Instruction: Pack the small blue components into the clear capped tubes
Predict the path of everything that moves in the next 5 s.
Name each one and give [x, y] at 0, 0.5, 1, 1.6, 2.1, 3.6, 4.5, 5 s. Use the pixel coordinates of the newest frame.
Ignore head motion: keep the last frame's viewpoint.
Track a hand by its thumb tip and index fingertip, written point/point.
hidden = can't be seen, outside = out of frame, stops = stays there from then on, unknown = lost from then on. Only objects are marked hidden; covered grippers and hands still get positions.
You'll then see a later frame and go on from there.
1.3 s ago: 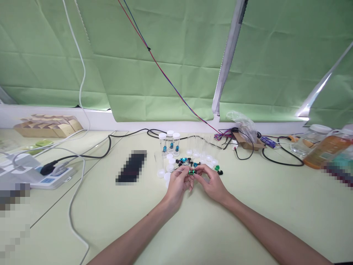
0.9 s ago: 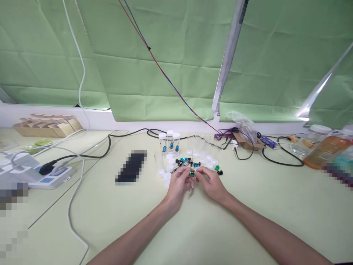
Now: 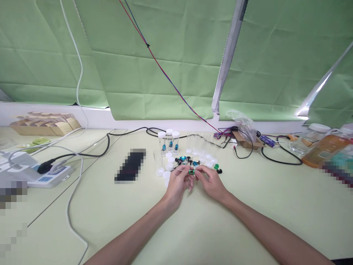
right hand: [196, 171]/[195, 177] [195, 173]/[193, 169] [196, 171]/[195, 175] [195, 174]/[194, 170] [196, 171]/[196, 179] [194, 173]/[193, 171] [194, 174]/[194, 172] [196, 171]/[197, 181]

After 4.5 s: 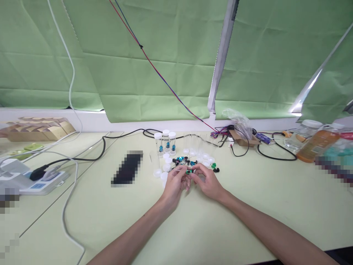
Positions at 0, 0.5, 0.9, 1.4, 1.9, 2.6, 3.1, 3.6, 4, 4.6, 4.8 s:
small green component with thin wire: [189, 172] [189, 173] [188, 172] [189, 173] [189, 171] [189, 173] [191, 170] [189, 174] [193, 185] [195, 188] [195, 188]
left hand: [190, 166]/[190, 170] [190, 167]/[191, 172] [189, 166]/[190, 170] [190, 167]/[190, 172] [189, 166]/[190, 170] [190, 166]/[190, 171] [189, 164]/[190, 169] [189, 163]/[189, 175] [199, 176]/[193, 186] [198, 180]/[196, 191] [198, 180]/[196, 192]
right hand: [192, 174]/[191, 172] [193, 171]/[194, 181] [192, 174]/[191, 172] [193, 171]/[195, 181] [192, 174]/[191, 173] [193, 173]/[193, 177] [191, 174]/[191, 176] [198, 167]/[197, 174] [199, 167]/[196, 166] [196, 171]/[195, 176] [195, 171]/[195, 176]

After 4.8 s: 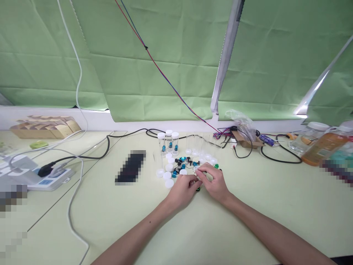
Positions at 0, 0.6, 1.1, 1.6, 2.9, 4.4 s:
small green component with thin wire: [198, 188] [199, 183] [199, 184] [199, 184] [198, 179] [196, 168]
clear plastic tube: [158, 161] [158, 161] [158, 161] [156, 159] [185, 165] [189, 172]
left hand: [201, 181]/[199, 192] [185, 168]/[190, 163] [166, 156]/[151, 146] [163, 159]/[160, 156] [190, 168]/[189, 161] [195, 175]/[195, 165]
right hand: [198, 171]/[198, 176] [201, 168]/[200, 173] [199, 169]/[198, 174] [199, 170]/[198, 175] [202, 164]/[201, 168] [210, 157]/[209, 156]

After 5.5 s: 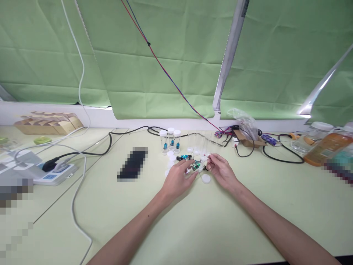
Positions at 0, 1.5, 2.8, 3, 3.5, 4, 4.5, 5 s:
small green component with thin wire: [195, 166] [194, 170] [189, 170] [189, 170] [188, 172] stops
right hand: [211, 155]/[210, 158] [206, 160]/[209, 163] [208, 157]/[205, 162] [208, 157]/[204, 163] [207, 158]/[204, 163] [206, 160]/[204, 164] [204, 163]/[202, 166] [203, 166]/[202, 169]

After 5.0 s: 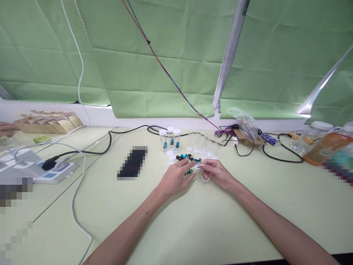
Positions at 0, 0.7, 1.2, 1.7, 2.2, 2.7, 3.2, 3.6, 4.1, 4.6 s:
small green component with thin wire: [188, 172] [188, 175] [188, 174] [186, 171] [183, 168] [189, 170] [194, 172] stops
clear plastic tube: [194, 169] [194, 171] [194, 171] [194, 172] [185, 164] [190, 165] [193, 168] [194, 167] stops
left hand: [195, 173]/[198, 164] [195, 175]/[199, 167] [196, 174]/[200, 166] [197, 175]/[200, 166] [193, 164]/[189, 156] [197, 167]/[192, 163] [200, 173]/[195, 166] [199, 172]/[194, 161] stops
right hand: [202, 165]/[202, 168] [201, 168]/[204, 170] [201, 168]/[203, 171] [200, 169]/[204, 171] [205, 158]/[205, 165] [204, 160]/[203, 164] [201, 166]/[199, 165] stops

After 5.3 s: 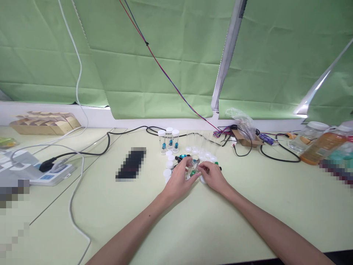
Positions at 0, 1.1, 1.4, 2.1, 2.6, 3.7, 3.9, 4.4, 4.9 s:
small green component with thin wire: [193, 173] [193, 173] [193, 172] hidden hidden hidden hidden [186, 170] [182, 165]
clear plastic tube: [194, 167] [194, 167] [195, 168] [178, 159] [180, 159] [184, 162] [186, 164] [190, 167] [186, 163]
left hand: [198, 173]/[195, 161] [198, 173]/[196, 163] [197, 171]/[195, 163] [179, 161]/[184, 153] [180, 163]/[188, 156] [184, 167]/[194, 160] [187, 169]/[195, 161] [192, 170]/[195, 161] [194, 166]/[189, 158]
right hand: [200, 167]/[197, 171] [203, 161]/[201, 165] [204, 160]/[203, 164] [202, 165]/[202, 169] [200, 166]/[201, 173] [202, 163]/[203, 169] [202, 164]/[202, 169] [205, 163]/[202, 165] [206, 159]/[204, 162]

